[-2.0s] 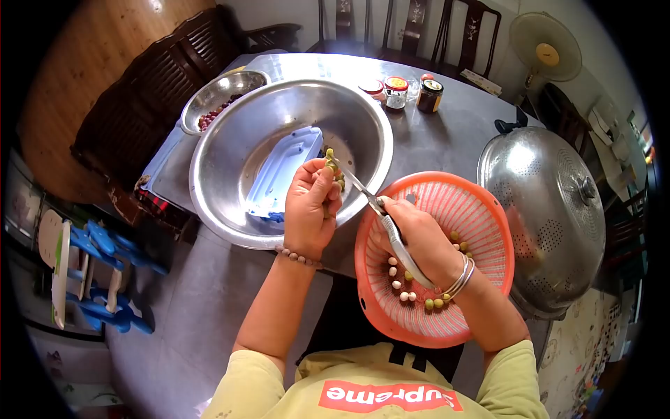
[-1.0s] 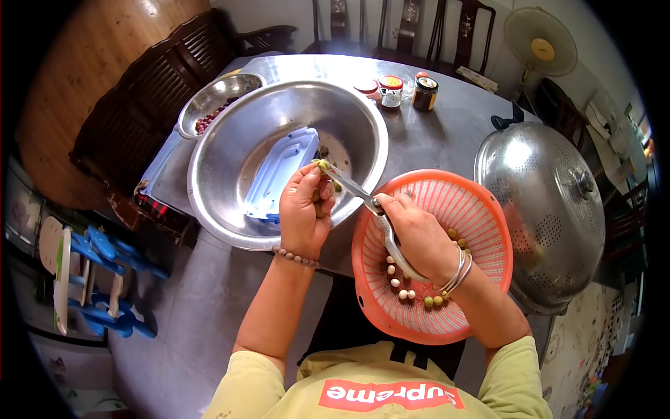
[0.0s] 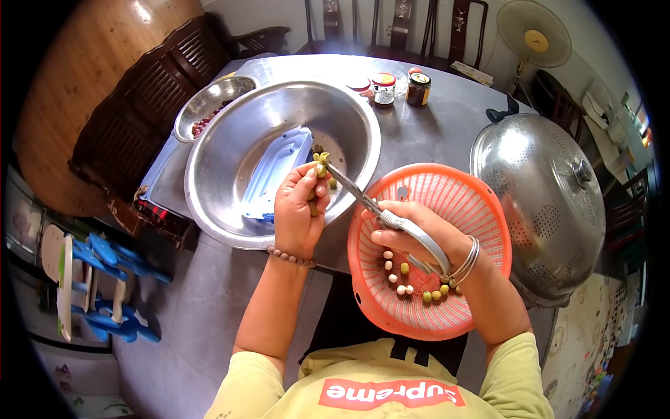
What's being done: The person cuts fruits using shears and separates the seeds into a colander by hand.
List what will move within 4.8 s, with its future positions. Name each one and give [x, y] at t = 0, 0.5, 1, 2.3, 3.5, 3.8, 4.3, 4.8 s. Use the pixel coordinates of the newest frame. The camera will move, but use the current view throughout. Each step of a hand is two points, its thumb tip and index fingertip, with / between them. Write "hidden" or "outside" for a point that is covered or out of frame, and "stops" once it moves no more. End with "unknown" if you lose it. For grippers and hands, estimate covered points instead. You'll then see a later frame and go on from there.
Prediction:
metal kitchen shears: [379, 213] [369, 206] [373, 206] [373, 210] [373, 208] [375, 210] [376, 212] [378, 197]
right hand: [376, 238]/[381, 233] [380, 224]/[373, 199] [390, 223]/[378, 195] [376, 238]/[377, 227] [390, 223]/[380, 199] [388, 222]/[379, 202] [374, 238]/[372, 226] [393, 213]/[385, 188]

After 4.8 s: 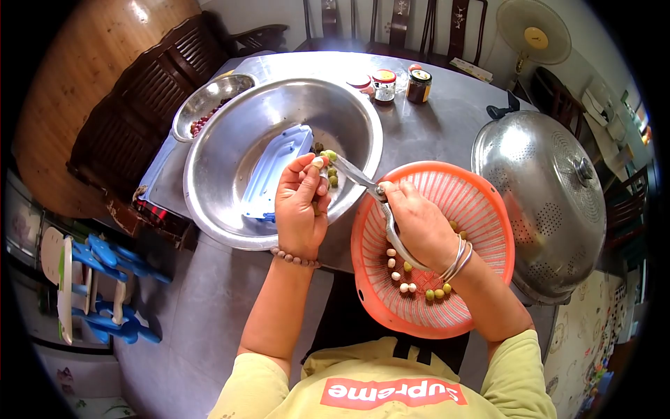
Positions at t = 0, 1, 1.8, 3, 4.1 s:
small green fruit with pale seed: [318, 162] [378, 207] hidden hidden hidden
left hand: [310, 166]/[312, 157] [366, 203]/[366, 176] [309, 172]/[317, 158] [316, 165]/[314, 158] [312, 167]/[315, 170]
right hand: [396, 212]/[388, 186] [399, 210]/[391, 179] [392, 217]/[385, 190] [392, 221]/[383, 196] [388, 219]/[381, 203]

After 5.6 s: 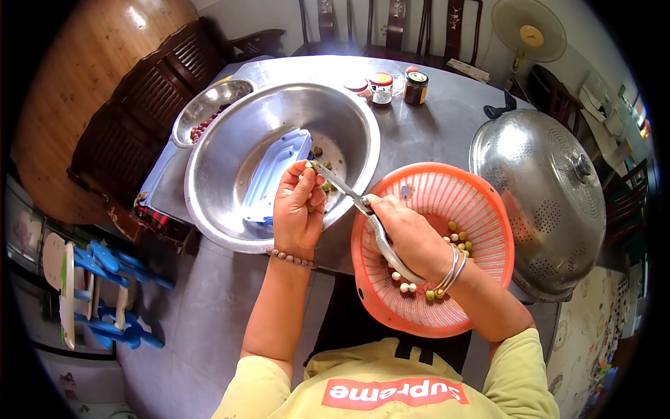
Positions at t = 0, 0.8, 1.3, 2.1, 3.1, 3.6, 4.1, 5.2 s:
right hand: [377, 226]/[368, 200] [378, 240]/[373, 233] [381, 227]/[371, 203] [382, 223]/[374, 199] [375, 227]/[370, 212] [382, 226]/[375, 203] [385, 227]/[378, 217] [391, 220]/[380, 194]

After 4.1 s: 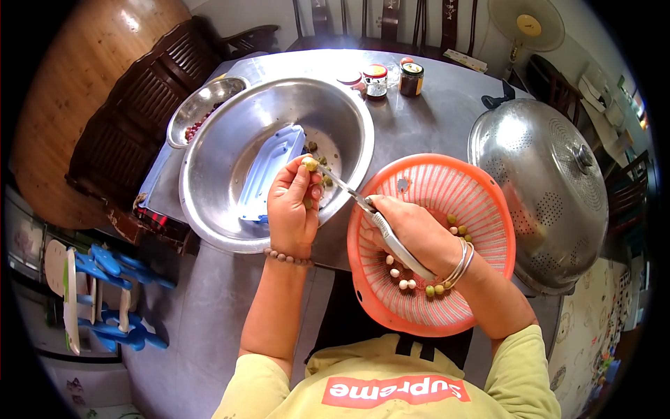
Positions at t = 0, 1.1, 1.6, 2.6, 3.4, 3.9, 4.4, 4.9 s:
small green fruit with pale seed: [310, 164] [304, 166] [306, 164] [309, 166] [301, 168] [305, 161] [294, 166] [286, 167]
left hand: [302, 167]/[308, 158] [300, 164]/[304, 155] [301, 163]/[308, 159] [302, 169]/[307, 160] [300, 166]/[301, 158] [286, 163]/[302, 157] [276, 165]/[298, 165] [272, 166]/[289, 166]
right hand: [380, 223]/[373, 213] [386, 216]/[374, 190] [379, 221]/[370, 203] [371, 239]/[363, 232] [377, 223]/[374, 213] [368, 232]/[372, 223] [385, 215]/[376, 191] [384, 221]/[376, 199]

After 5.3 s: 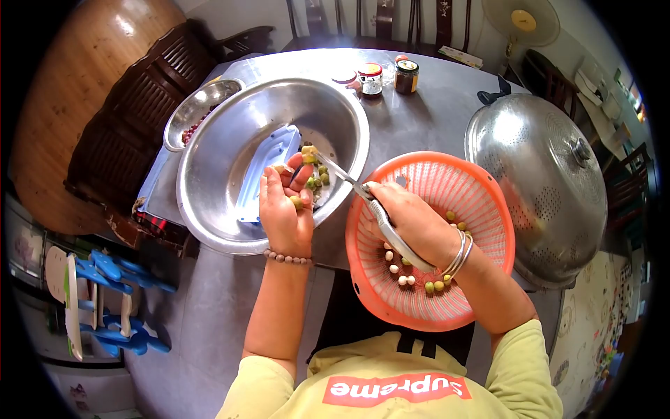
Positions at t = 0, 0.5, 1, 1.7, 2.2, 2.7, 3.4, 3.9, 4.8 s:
metal kitchen shears: [370, 197] [372, 204] [377, 201] [431, 197] [420, 202] [416, 197] [396, 199] [392, 201] [366, 196]
small green fruit with pale seed: [280, 169] [275, 169] [302, 164] hidden hidden hidden hidden hidden hidden
small olive-green fruit: [296, 201] [294, 201] [307, 202] [346, 190] [372, 182] [361, 169] [343, 175] [343, 175] [312, 162]
left hand: [265, 170]/[281, 168] [264, 170]/[276, 163] [291, 159]/[306, 160] [390, 219]/[400, 204] [373, 183]/[372, 167] [361, 173]/[361, 163] [345, 178]/[340, 172] [341, 180]/[341, 175] [300, 164]/[308, 161]
right hand: [374, 217]/[370, 196] [385, 222]/[375, 204] [399, 212]/[387, 183] [438, 211]/[435, 188] [422, 218]/[422, 195] [417, 218]/[416, 188] [410, 214]/[399, 185] [406, 215]/[393, 191] [368, 225]/[358, 209]

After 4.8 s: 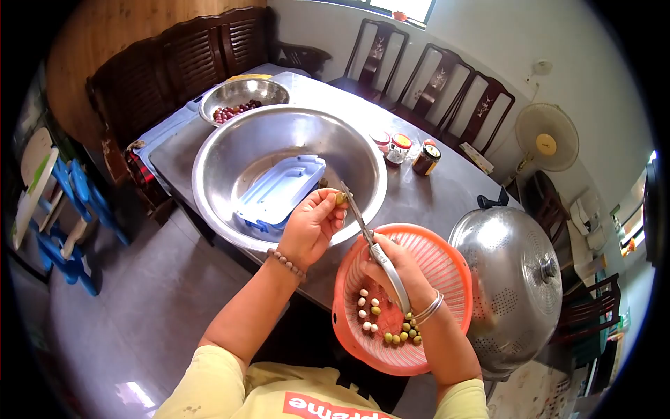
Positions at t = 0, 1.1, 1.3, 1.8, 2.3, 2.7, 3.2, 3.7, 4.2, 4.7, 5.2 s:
right hand: [364, 266]/[361, 251] [366, 267]/[367, 258] [364, 268]/[361, 255] [372, 263]/[371, 239] [374, 260]/[374, 235] [374, 263]/[372, 243] [371, 265]/[373, 243] [375, 264]/[371, 243] [367, 265]/[369, 255] [370, 263]/[374, 237] [376, 261]/[376, 235]

